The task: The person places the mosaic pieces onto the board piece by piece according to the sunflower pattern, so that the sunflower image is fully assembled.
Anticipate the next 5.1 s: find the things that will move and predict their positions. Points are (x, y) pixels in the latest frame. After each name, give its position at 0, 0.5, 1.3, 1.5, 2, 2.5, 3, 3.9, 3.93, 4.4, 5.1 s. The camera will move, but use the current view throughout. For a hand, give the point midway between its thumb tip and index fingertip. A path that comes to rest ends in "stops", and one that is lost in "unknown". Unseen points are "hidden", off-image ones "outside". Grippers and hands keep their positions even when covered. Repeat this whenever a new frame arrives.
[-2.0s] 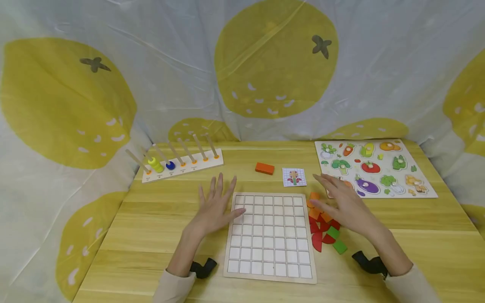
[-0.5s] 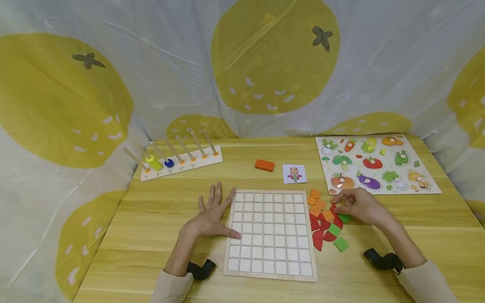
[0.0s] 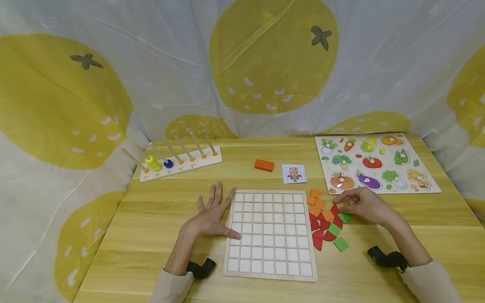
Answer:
red triangle tile: (334, 208) (334, 208) (337, 206) (337, 205) (313, 205) (279, 207) stops
right hand: (331, 208) (331, 208) (334, 208) (334, 207) (309, 207) (274, 207) (274, 207) (273, 208) (273, 208) (273, 206) (314, 201)

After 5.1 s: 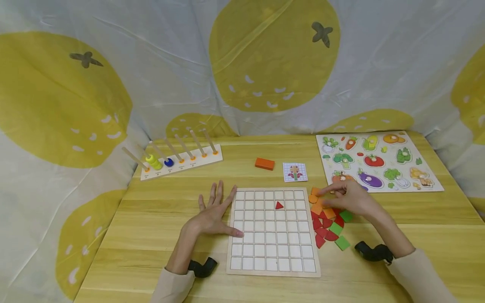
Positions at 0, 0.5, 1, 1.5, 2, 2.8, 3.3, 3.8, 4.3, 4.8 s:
orange square tile: (321, 202) (322, 202) (325, 201) (325, 201) (319, 196) (272, 203) stops
right hand: (315, 200) (318, 204) (320, 204) (322, 204) (316, 199) (268, 206) (266, 206) (265, 205) (274, 203) (273, 205)

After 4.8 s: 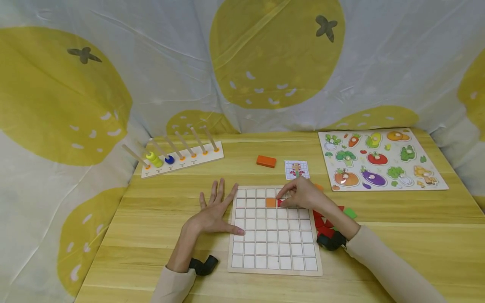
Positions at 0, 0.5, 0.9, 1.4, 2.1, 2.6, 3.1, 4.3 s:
red triangle tile: (342, 208) (342, 208) (342, 208) (342, 208) (338, 205) (336, 204) (338, 205) (334, 202)
right hand: (274, 204) (274, 205) (287, 195) (326, 197) (333, 207) (331, 207) (334, 208) (331, 205)

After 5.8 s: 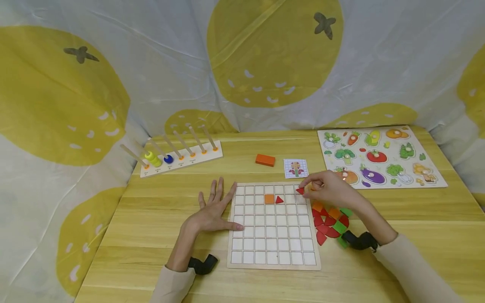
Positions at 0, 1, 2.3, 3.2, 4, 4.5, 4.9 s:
red triangle tile: (300, 191) (260, 199) stops
orange square tile: (317, 187) (317, 187) hidden (317, 189) (301, 197) (282, 208) (282, 209)
right hand: (297, 195) (256, 202) (289, 188) (312, 192) (298, 200) (278, 210) (279, 210)

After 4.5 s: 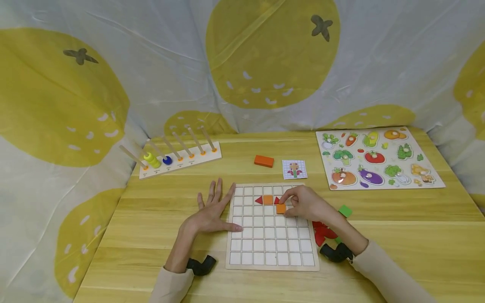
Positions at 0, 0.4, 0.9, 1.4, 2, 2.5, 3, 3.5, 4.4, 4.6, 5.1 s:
red triangle tile: hidden hidden hidden hidden (323, 212) (325, 207) (327, 204) (301, 207) (280, 221) stops
right hand: (277, 211) (277, 211) (275, 211) (288, 201) (320, 213) (320, 210) (321, 208) (295, 211) (275, 222) stops

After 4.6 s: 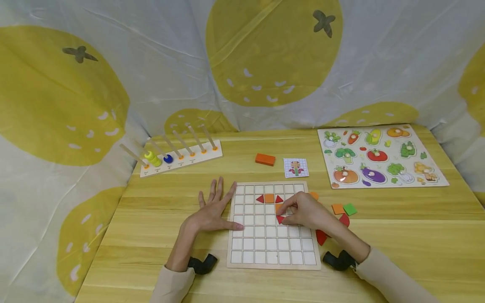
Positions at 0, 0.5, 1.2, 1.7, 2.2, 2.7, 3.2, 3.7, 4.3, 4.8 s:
orange square tile: (318, 206) (318, 206) (318, 206) (318, 206) (317, 205) (319, 204) (302, 206) (273, 219) stops
right hand: (275, 221) (275, 220) (275, 219) (309, 200) (315, 208) (316, 207) (299, 210) (269, 222) stops

